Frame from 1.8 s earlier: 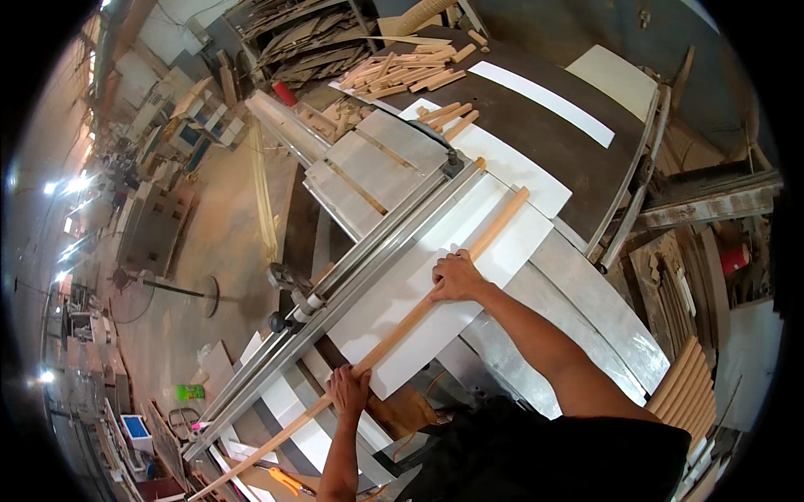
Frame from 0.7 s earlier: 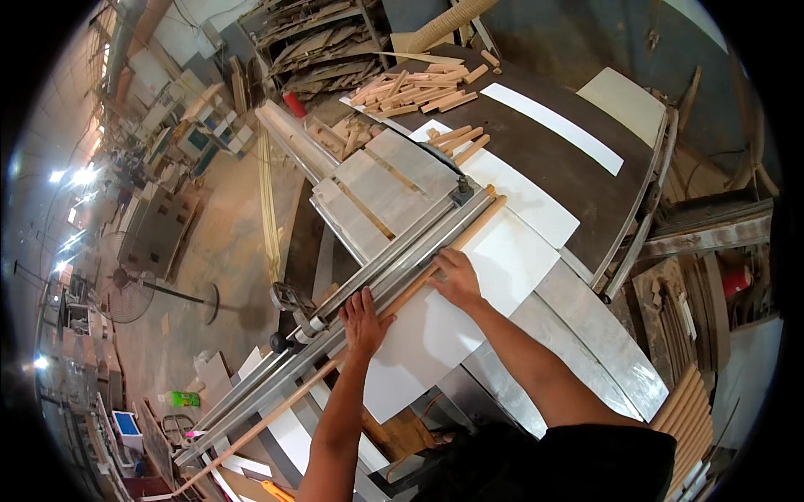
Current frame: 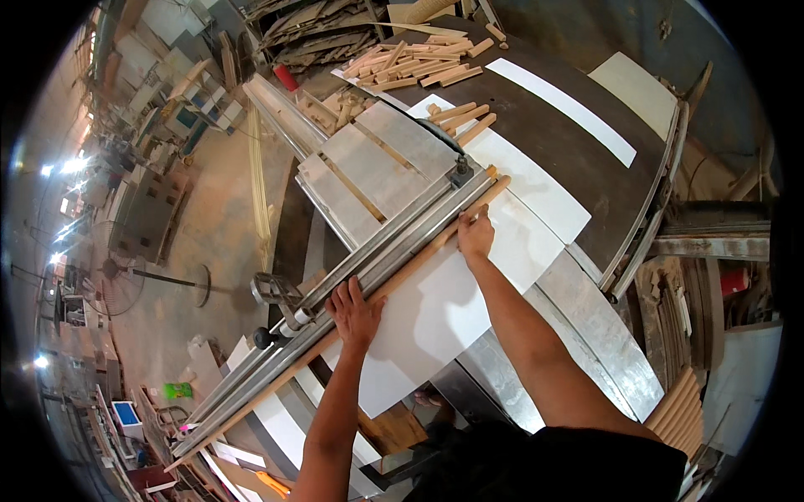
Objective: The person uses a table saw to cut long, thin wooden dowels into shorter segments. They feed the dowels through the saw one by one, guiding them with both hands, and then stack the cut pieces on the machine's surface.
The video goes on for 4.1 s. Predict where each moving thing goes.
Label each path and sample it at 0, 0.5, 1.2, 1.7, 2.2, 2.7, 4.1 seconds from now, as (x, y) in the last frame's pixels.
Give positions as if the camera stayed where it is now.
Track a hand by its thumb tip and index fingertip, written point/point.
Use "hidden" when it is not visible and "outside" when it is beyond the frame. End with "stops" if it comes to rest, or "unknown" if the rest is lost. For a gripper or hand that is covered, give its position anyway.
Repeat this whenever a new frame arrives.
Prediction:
long wooden dowel: (374, 299) (373, 299) (368, 297) (368, 300) (368, 298) (365, 299) (355, 295)
sliding saw table with metal fence: (372, 262) (369, 263) (363, 263) (362, 262) (360, 261) (359, 261) (359, 252)
left hand: (382, 299)/(353, 277) (385, 296)/(352, 276) (384, 294)/(353, 273) (383, 293)/(352, 272) (382, 293)/(351, 271) (381, 293)/(350, 270) (373, 282)/(347, 266)
right hand: (462, 214)/(483, 205) (464, 211)/(486, 201) (464, 207)/(486, 198) (462, 206)/(487, 197) (463, 207)/(486, 196) (462, 205)/(481, 197) (454, 199)/(467, 197)

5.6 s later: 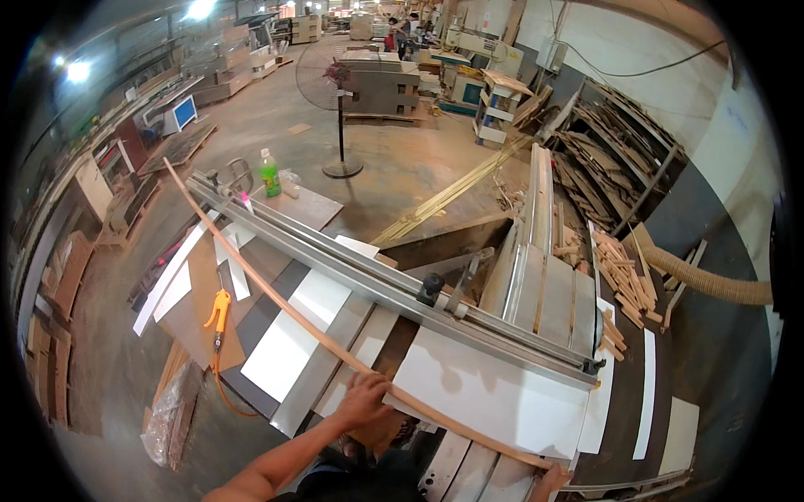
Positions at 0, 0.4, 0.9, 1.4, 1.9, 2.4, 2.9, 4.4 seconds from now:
long wooden dowel: (337, 351) (309, 356) (308, 367) (351, 376) (262, 342) (253, 364) (252, 366) (282, 370)
left hand: (390, 406)/(388, 382) (298, 331)/(281, 332) (272, 308)/(275, 320) (220, 255)/(221, 264) (184, 245)/(186, 252) (180, 247)/(183, 251) (178, 244)/(182, 253) (329, 387)/(341, 396)
right hand: (559, 464)/(576, 472) (540, 479)/(543, 482) (551, 499)/(556, 501) (534, 451)/(559, 462) (378, 455)/(464, 458) (365, 484)/outside (360, 485)/(414, 499) (460, 481)/(470, 475)

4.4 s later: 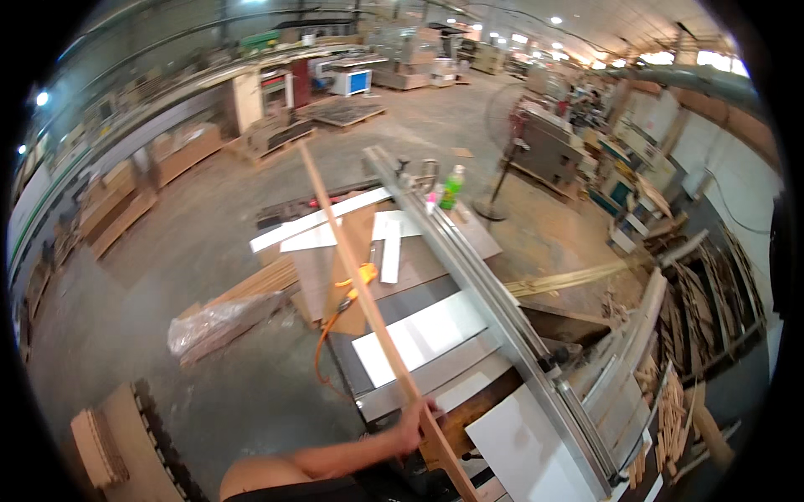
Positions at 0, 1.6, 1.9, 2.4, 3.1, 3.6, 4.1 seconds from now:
long wooden dowel: (396, 361) (427, 213) (447, 211) (491, 207) (574, 202) (487, 385) (432, 433)
left hand: (431, 397)/(436, 408) (161, 82)/(168, 100) unknown
right hand: outside outside outside outside outside/(651, 490) (589, 494)/(592, 469) outside

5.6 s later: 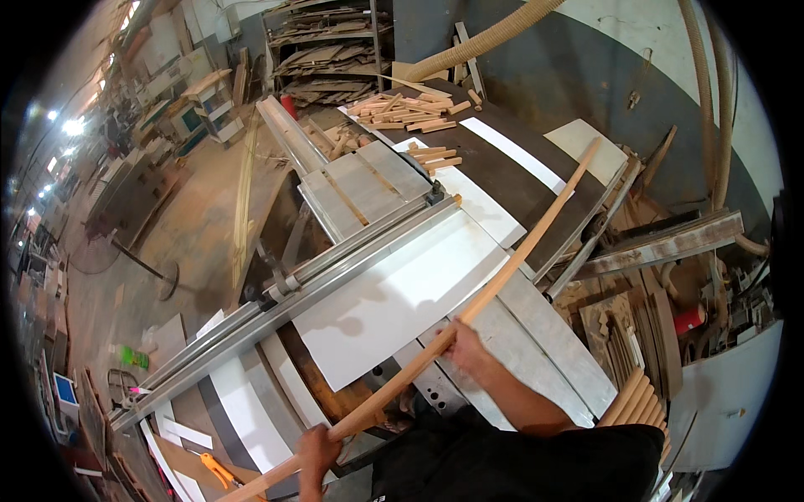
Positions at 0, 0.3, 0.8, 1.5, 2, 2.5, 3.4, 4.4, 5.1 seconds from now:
long wooden dowel: (437, 346) (457, 325) (481, 259) (491, 233) (482, 240) (482, 241) (480, 240) (453, 218) (452, 216)
metal flip stop: (270, 264) (270, 264) (270, 264) (270, 264) (270, 264) (268, 259) (295, 304) stops
left hand: (337, 439)/(328, 438) (301, 448)/(294, 450) (406, 333)/(396, 317) (267, 298)/(250, 287) (269, 293)/(253, 289) (280, 258)/(256, 254) (393, 321)/(374, 317) (370, 284)/(353, 256) (388, 273)/(366, 245)
right hand: (454, 315)/(444, 324) (489, 289)/(482, 292) (440, 301)/(464, 294) (433, 275)/(459, 271) (435, 272)/(458, 268) (436, 269)/(461, 265) (457, 259)/(470, 256) (428, 235)/(436, 238) (414, 241)/(428, 241)

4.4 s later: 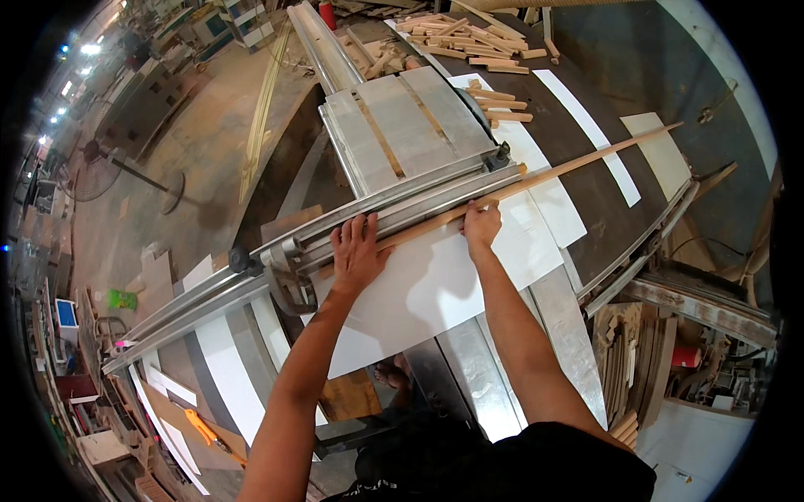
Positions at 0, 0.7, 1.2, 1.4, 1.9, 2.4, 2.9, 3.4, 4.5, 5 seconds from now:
long wooden dowel: (509, 191) (507, 187) (508, 188) (510, 189) (505, 193) (504, 195) (518, 183) stops
left hand: (390, 250)/(375, 215) (414, 241)/(393, 202) (442, 227)/(419, 193) (443, 230)/(421, 194) (451, 226)/(426, 191) (466, 218)/(437, 189) (456, 219)/(429, 186) stops
right hand: (471, 201)/(480, 206) (453, 205)/(469, 206) (456, 214)/(475, 205) (522, 204)/(530, 196) (561, 178)/(560, 166) (566, 179)/(565, 168) (554, 178)/(558, 161) stops

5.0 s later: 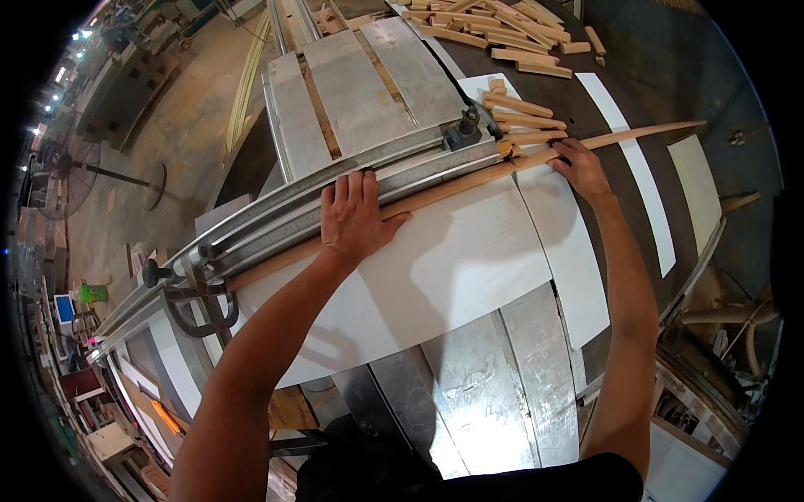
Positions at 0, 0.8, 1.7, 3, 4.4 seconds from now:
long wooden dowel: (509, 168) (634, 172) (600, 230) (473, 244) (468, 200)
shorter wooden dowel segment: hidden (373, 217) (363, 226) (384, 356) (392, 361)
sliding saw table with metal fence: (324, 202) (321, 202) (319, 207) (318, 219) (318, 219)
left hand: (405, 218)/(369, 175) (405, 215)/(370, 174) (415, 214)/(382, 173) (375, 376)/(384, 359) (302, 267)/(298, 225)
right hand: (553, 164)/(556, 144) (585, 223)/(588, 197) (501, 344)/(506, 318) (339, 315)/(352, 286) (558, 181)/(560, 161)

